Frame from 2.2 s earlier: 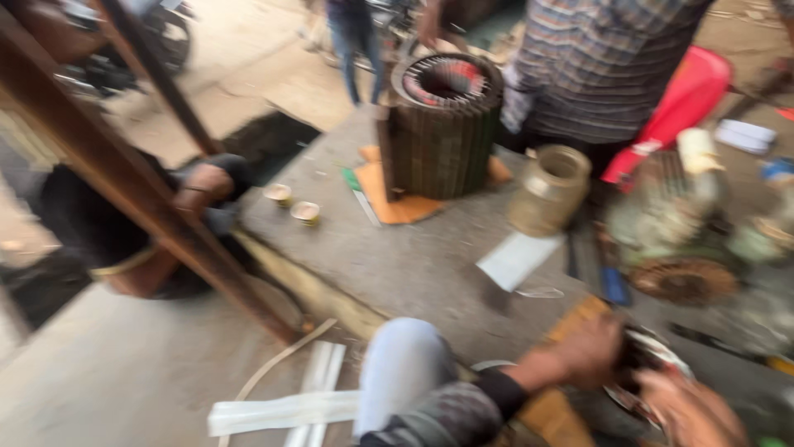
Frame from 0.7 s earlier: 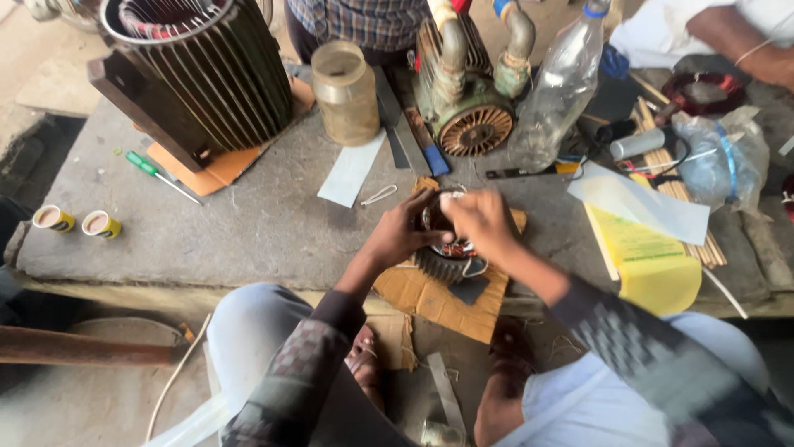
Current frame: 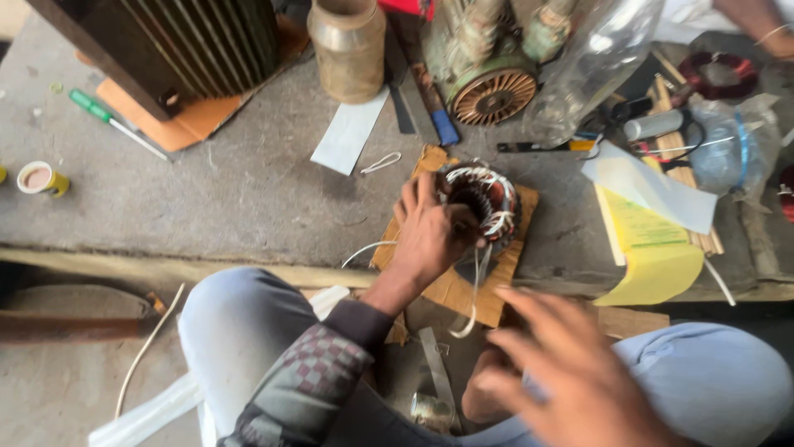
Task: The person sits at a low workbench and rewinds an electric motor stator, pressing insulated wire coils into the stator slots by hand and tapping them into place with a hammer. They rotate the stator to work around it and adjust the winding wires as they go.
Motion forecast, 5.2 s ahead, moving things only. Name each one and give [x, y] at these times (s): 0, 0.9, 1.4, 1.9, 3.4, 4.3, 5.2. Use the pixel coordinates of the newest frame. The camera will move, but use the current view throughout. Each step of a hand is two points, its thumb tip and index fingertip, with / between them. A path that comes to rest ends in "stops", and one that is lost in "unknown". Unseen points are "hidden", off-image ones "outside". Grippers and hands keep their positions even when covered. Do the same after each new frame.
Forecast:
small motor stator with copper windings: [478, 209] [479, 208] [479, 201] [479, 209] [467, 220] [455, 205] [466, 206]
white lacing string: [478, 286] [503, 240] [479, 252] [531, 240] [483, 221] hidden [465, 264]
left hand: [481, 248]/[475, 228] [485, 249]/[477, 225] [481, 246]/[475, 225] [479, 251]/[476, 229] [474, 231]/[437, 168] [447, 205]/[421, 151] [477, 235]/[468, 227]
right hand: [488, 374]/[500, 330] [516, 259]/[534, 255] [505, 233]/[502, 219] [622, 245]/[573, 234] [477, 145]/[494, 176] [453, 234]/[464, 245] [489, 230]/[491, 220]

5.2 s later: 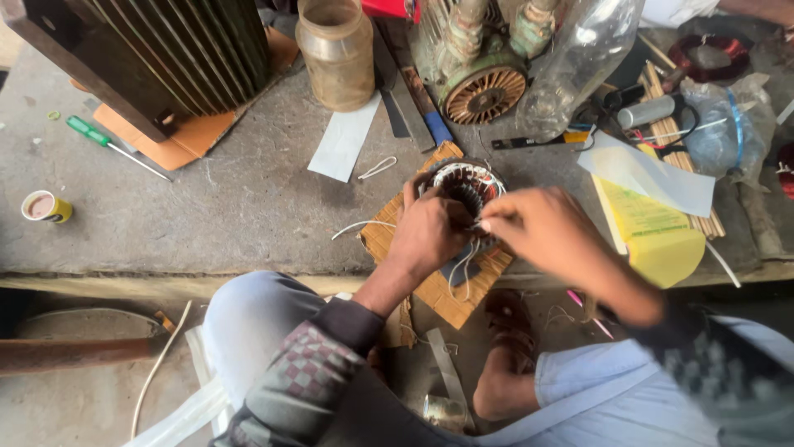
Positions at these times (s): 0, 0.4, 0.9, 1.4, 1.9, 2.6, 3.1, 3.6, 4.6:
left hand: [477, 234]/[467, 226] [466, 233]/[466, 224] [470, 234]/[467, 226] [457, 238]/[458, 224] [453, 239]/[453, 220] [459, 238]/[454, 223] [464, 235]/[462, 224] [473, 233]/[464, 219] [475, 232]/[430, 172]
right hand: [488, 228]/[489, 219] [482, 230]/[494, 220] [507, 232]/[512, 217] [494, 234]/[504, 228] [518, 218]/[518, 207] [501, 221]/[499, 224] [518, 190]/[530, 202] [516, 189]/[515, 182] [484, 212]/[486, 212]

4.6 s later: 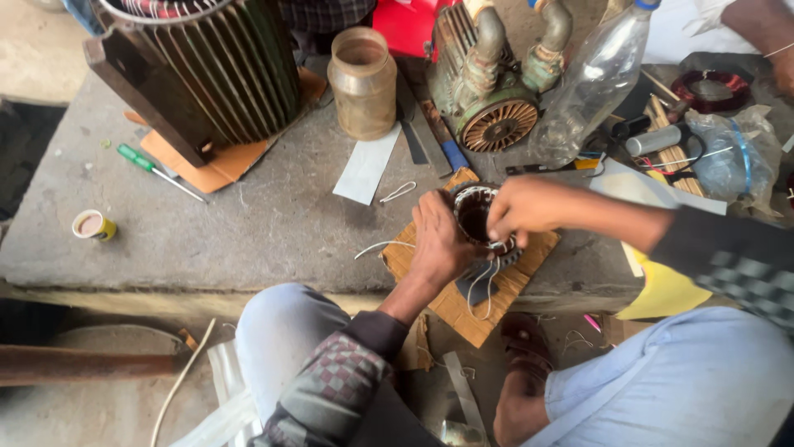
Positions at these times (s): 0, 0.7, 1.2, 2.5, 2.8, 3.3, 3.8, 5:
white lacing string: [484, 283] [481, 280] [480, 277] [483, 261] [476, 275] [506, 266] [510, 298] [508, 261]
left hand: [492, 254]/[449, 197] [493, 253]/[451, 199] [483, 258]/[457, 207] [469, 261]/[464, 251] [460, 263]/[458, 251] [467, 264]/[464, 247] [468, 264]/[468, 247] [463, 203]/[421, 179]
right hand: [500, 235]/[502, 235] [510, 258]/[519, 244] [502, 245]/[512, 236] [499, 255]/[490, 265] [497, 255]/[481, 273] [570, 288]/[545, 305] [552, 351]/[536, 363] [514, 269]/[502, 278]

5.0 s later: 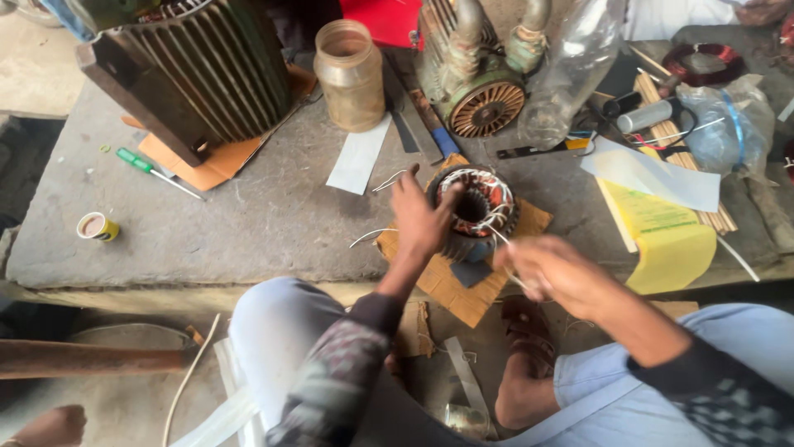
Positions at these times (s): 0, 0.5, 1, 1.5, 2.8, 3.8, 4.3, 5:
small motor stator with copper windings: [471, 211] [471, 210] [471, 214] [454, 240] [462, 226] [442, 246] [440, 254] [458, 215]
white lacing string: [501, 241] [492, 229] [490, 225] [477, 241] [477, 228] hidden hidden [461, 250]
left hand: [454, 187]/[413, 165] [455, 189]/[445, 160] [474, 205]/[444, 159] [456, 229]/[429, 195] [452, 195]/[453, 173] [449, 272]/[435, 256] [443, 273]/[442, 266] [477, 230]/[433, 229]
right hand: [507, 249]/[496, 258] [505, 160]/[513, 185] [464, 172]/[481, 193] [438, 187]/[469, 199] [445, 181]/[470, 187] [578, 67]/[586, 59] [635, 23]/[654, 13] [642, 102]/[670, 92]

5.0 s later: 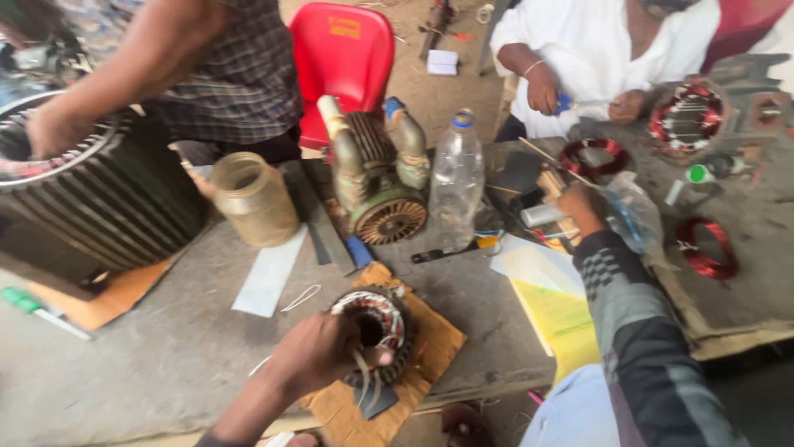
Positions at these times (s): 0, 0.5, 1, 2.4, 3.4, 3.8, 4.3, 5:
small motor stator with copper windings: [371, 333] [375, 337] [388, 335] [386, 333] [363, 336] stops
white lacing string: [368, 379] [376, 327] [390, 316] [382, 315] [405, 391] [418, 408] [385, 405] [384, 408]
hammer with reddish head and dark grip: hidden [636, 167] [489, 366] [474, 397] [449, 340] [430, 367] [424, 356] [424, 378]
left hand: [382, 357]/[341, 355] [400, 301]/[370, 302] [408, 281]/[390, 293] [396, 258]/[377, 301] [445, 410]/[417, 419] [469, 427]/[416, 409] [391, 435]/[397, 413] [393, 437]/[402, 408]
right hand: [546, 196]/[570, 185] [609, 194]/[618, 217] [506, 409]/[521, 417] [489, 422]/[512, 427] [511, 381]/[518, 409] [492, 376]/[511, 428] [475, 386]/[461, 432] [469, 391]/[463, 418]

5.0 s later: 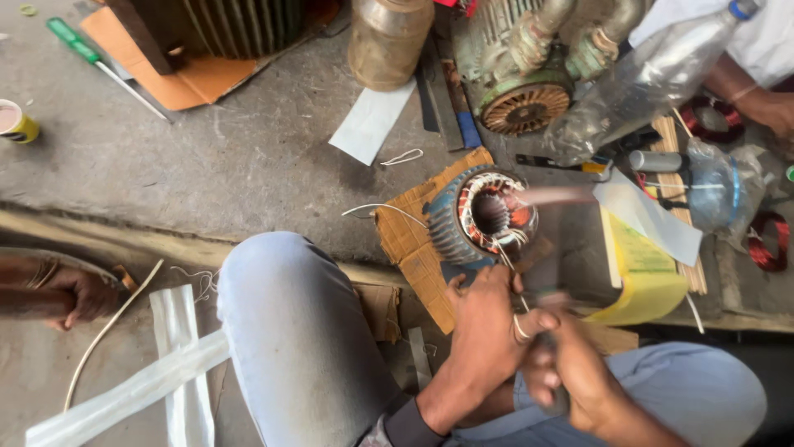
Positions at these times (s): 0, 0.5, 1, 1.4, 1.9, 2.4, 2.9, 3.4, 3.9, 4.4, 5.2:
small motor stator with copper windings: [481, 216] [481, 216] [481, 216] [481, 216] [481, 216] [481, 216] [481, 216] [470, 209] [466, 211] [460, 225] [450, 215]
white lacing string: [516, 288] [527, 282] [524, 279] [525, 284] [513, 273] [504, 276] [503, 294] [501, 257] [487, 247] [484, 237] [478, 244]
hammer with reddish head and dark grip: [546, 273] [582, 201] [578, 220] [574, 223] [629, 205] [621, 234] [632, 247] stops
left hand: [559, 316]/[510, 293] [593, 349]/[527, 296] [591, 354]/[529, 297] [596, 349]/[528, 298] [579, 339]/[517, 299] [551, 319]/[502, 275] [547, 367]/[546, 346] [470, 188]/[435, 158] [460, 192]/[451, 155] [464, 227]/[451, 168] [455, 211]/[450, 154]
right hand: [566, 297]/[545, 316] [620, 233]/[631, 277] [623, 252]/[656, 292] [619, 238]/[643, 286] [656, 247]/[665, 262] [632, 252]/[647, 242] [478, 244]/[483, 269] [511, 235]/[494, 247] [481, 196]/[499, 219] [460, 183]/[483, 207] [456, 178]/[472, 208]

